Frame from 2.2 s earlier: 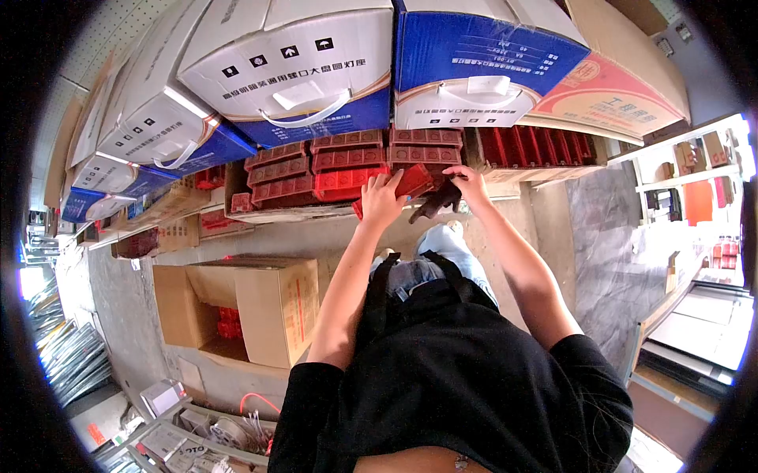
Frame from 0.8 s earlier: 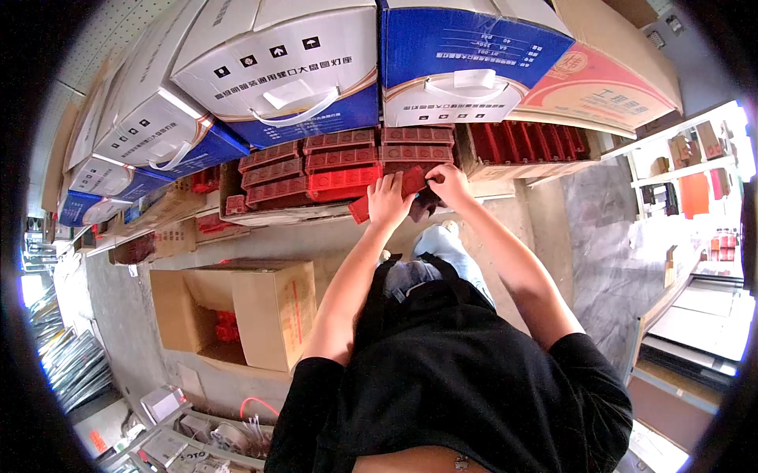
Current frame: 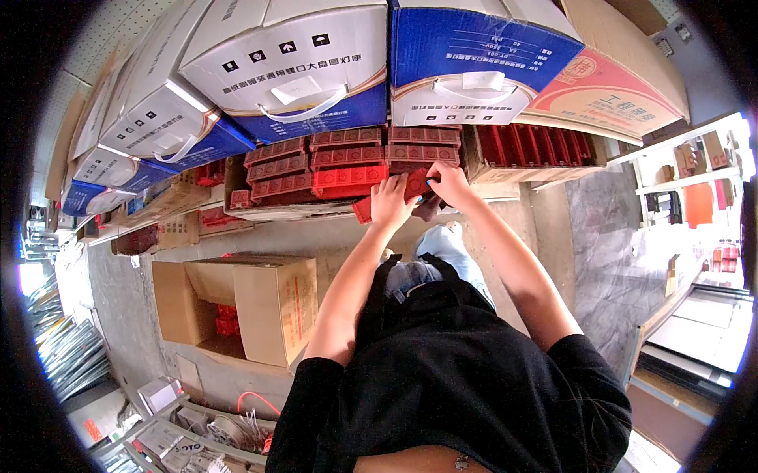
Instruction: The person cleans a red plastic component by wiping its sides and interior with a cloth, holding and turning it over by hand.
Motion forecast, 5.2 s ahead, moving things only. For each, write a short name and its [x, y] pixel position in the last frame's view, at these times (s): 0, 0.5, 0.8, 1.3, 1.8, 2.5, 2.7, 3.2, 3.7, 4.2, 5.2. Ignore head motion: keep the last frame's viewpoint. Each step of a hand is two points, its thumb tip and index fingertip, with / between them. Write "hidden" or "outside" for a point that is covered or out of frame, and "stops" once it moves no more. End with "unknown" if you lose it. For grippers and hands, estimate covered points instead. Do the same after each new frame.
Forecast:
red plastic junction box: [392, 195] [391, 196] [392, 198] [392, 193] [391, 190] [360, 190] stops
dark brown cloth: [430, 203] [432, 201] [431, 203] [434, 199] [429, 200] [402, 199] [401, 199] [398, 201] [401, 200] stops
left hand: [417, 198]/[404, 175] [417, 197]/[404, 174] [416, 198]/[404, 177] [417, 193]/[403, 173] [418, 194]/[407, 169] [383, 192]/[371, 166] [382, 191]/[371, 166] [388, 192]/[376, 167] [388, 191]/[376, 166] [385, 188]/[371, 165] [390, 192]/[380, 168]
right hand: [430, 180]/[432, 172] [430, 179]/[433, 176] [430, 180]/[431, 177] [431, 175]/[433, 171] [433, 178]/[437, 170] [408, 172]/[413, 166] [404, 173]/[408, 165] [398, 170]/[402, 160] [402, 171]/[404, 159] [412, 160]/[420, 154] [402, 166]/[404, 159]

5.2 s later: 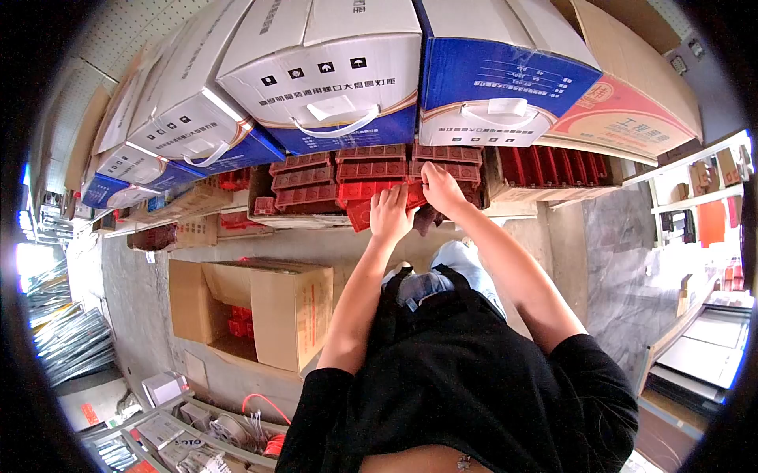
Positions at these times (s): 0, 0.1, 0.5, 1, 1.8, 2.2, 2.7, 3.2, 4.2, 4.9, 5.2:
red plastic junction box: [386, 206] [387, 205] [385, 201] [401, 207] [416, 215] [414, 223] [400, 213] [397, 213] [391, 206] [393, 207] [398, 210]
dark brown cloth: [429, 215] [429, 215] [432, 209] [425, 218] [432, 198] [420, 214] [419, 226] [415, 222] [426, 228] [430, 219] [428, 213]
left hand: [413, 208]/[404, 184] [414, 208]/[405, 184] [397, 207]/[382, 184] [405, 217]/[390, 195] [431, 231]/[403, 197] [432, 233]/[412, 204] [413, 223]/[397, 202] [409, 222]/[392, 202] [406, 211]/[386, 191] [407, 214]/[391, 192] [415, 212]/[403, 191]
right hand: [426, 183]/[428, 176] [426, 180]/[428, 173] [444, 181]/[452, 178] [419, 193]/[422, 184] [435, 197]/[431, 177] [420, 212]/[413, 206] [412, 220]/[410, 216] [413, 223]/[408, 218] [418, 217]/[415, 206] [421, 211]/[421, 201] [419, 202]/[421, 193]

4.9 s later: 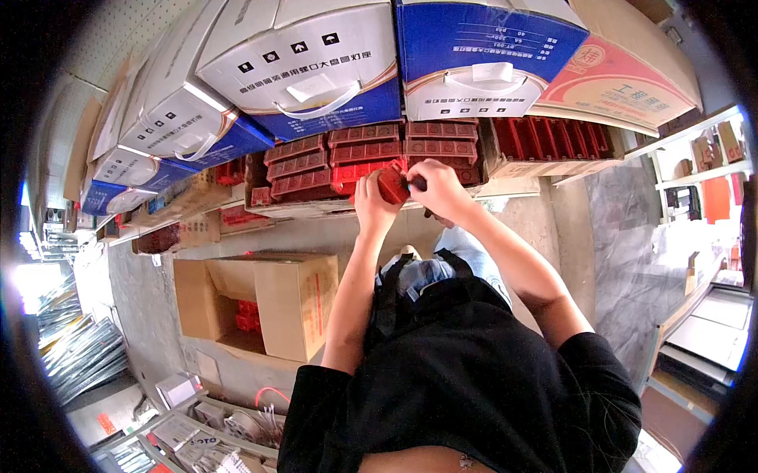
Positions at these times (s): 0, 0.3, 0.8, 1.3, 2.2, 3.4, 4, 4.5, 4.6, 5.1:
red plastic junction box: [386, 186] [392, 189] [394, 191] [383, 182] [378, 184] [372, 188] [373, 195] [386, 187] [388, 186] [381, 186]
dark brown cloth: [424, 195] [421, 189] [428, 194] [424, 197] [410, 203] [411, 204] [412, 188] [419, 208] [421, 207] [411, 201]
left hand: [401, 193]/[382, 171] [409, 189]/[395, 169] [414, 194]/[398, 172] [400, 185]/[381, 164] [400, 189]/[383, 167] [394, 186]/[378, 171] [398, 187]/[385, 171] [403, 190]/[374, 172] [404, 189]/[376, 171] [398, 192]/[380, 171]
right hand: [414, 187]/[413, 178] [411, 178]/[412, 169] [414, 177]/[413, 168] [412, 181]/[411, 171] [399, 188]/[402, 179] [401, 179]/[400, 169] [408, 180]/[406, 174] [420, 183]/[413, 173] [420, 188]/[412, 178] [407, 208]/[401, 197]

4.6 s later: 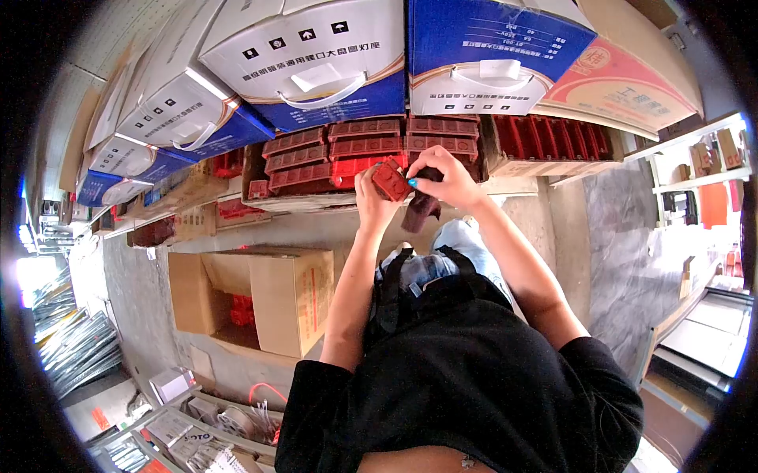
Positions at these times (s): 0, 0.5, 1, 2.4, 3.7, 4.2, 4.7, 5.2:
red plastic junction box: [388, 181] [382, 180] [384, 175] [375, 188] [390, 189] stops
dark brown cloth: [423, 202] [413, 196] [429, 180] [422, 185] [421, 180] [435, 198] [436, 194] [443, 194]
left hand: [405, 184]/[377, 165] [399, 186]/[382, 165] [401, 180]/[369, 162] [398, 183]/[383, 169] [410, 195]/[390, 171] [412, 199]/[399, 174] [420, 193]/[401, 167] [418, 191]/[406, 169]
right hand: [422, 183]/[414, 173] [409, 203]/[403, 192] [428, 164]/[427, 151] [416, 177]/[413, 166] [414, 174]/[415, 163] [421, 176]/[423, 169] [421, 165]/[423, 160] [424, 168]/[430, 167]

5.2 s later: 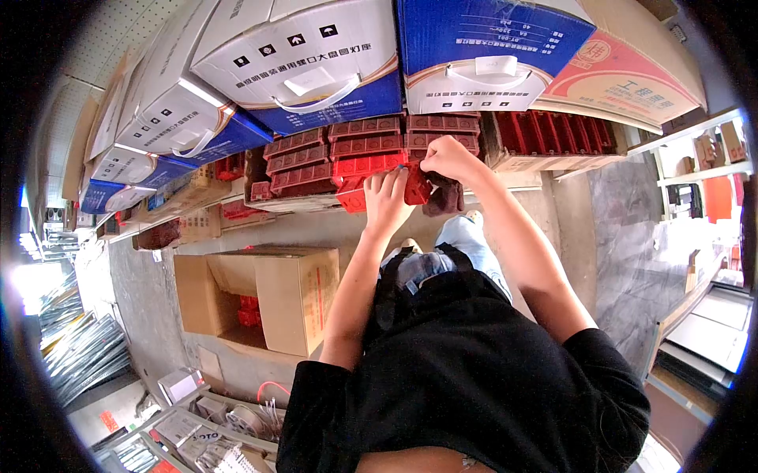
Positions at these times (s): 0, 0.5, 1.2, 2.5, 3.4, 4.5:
red plastic junction box: [384, 189] [388, 192] [400, 181] [377, 183] stops
dark brown cloth: [443, 193] [435, 185] [443, 183] [423, 211] [417, 213] [411, 203]
left hand: [418, 190]/[405, 168] [419, 193]/[402, 169] [415, 188]/[391, 165] [376, 177]/[384, 176] [383, 179]/[373, 185] [376, 171]/[382, 177]
right hand: [424, 167]/[430, 166] [421, 167]/[426, 161] [441, 168]/[432, 151] [413, 200]/[410, 190] [421, 208]/[411, 199] [409, 202]/[402, 192]

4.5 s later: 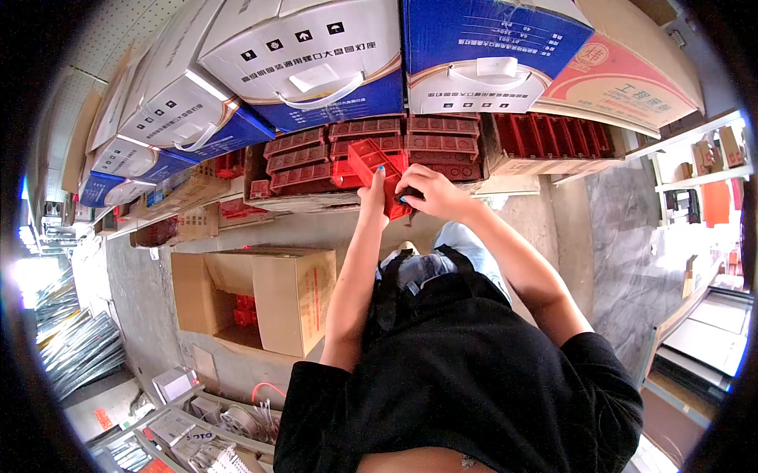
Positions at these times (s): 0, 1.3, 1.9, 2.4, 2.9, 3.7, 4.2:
red plastic junction box: [379, 177] [377, 177] [379, 178] [382, 182] [374, 178] [379, 171] [436, 170]
dark brown cloth: [411, 201] [412, 206] [421, 221] [424, 209] [419, 207] [429, 203] [464, 197]
left hand: [376, 170]/[382, 177] [382, 171]/[372, 183] [391, 177]/[373, 186] [375, 175]/[388, 176] [368, 175]/[371, 174] [374, 169]/[382, 168] [416, 171]/[436, 170]
right hand: [408, 201]/[402, 190] [409, 210]/[404, 198] [415, 215]/[410, 202] [424, 190]/[421, 178] [417, 183]/[414, 176] [432, 184]/[426, 175] [458, 168]/[452, 174]

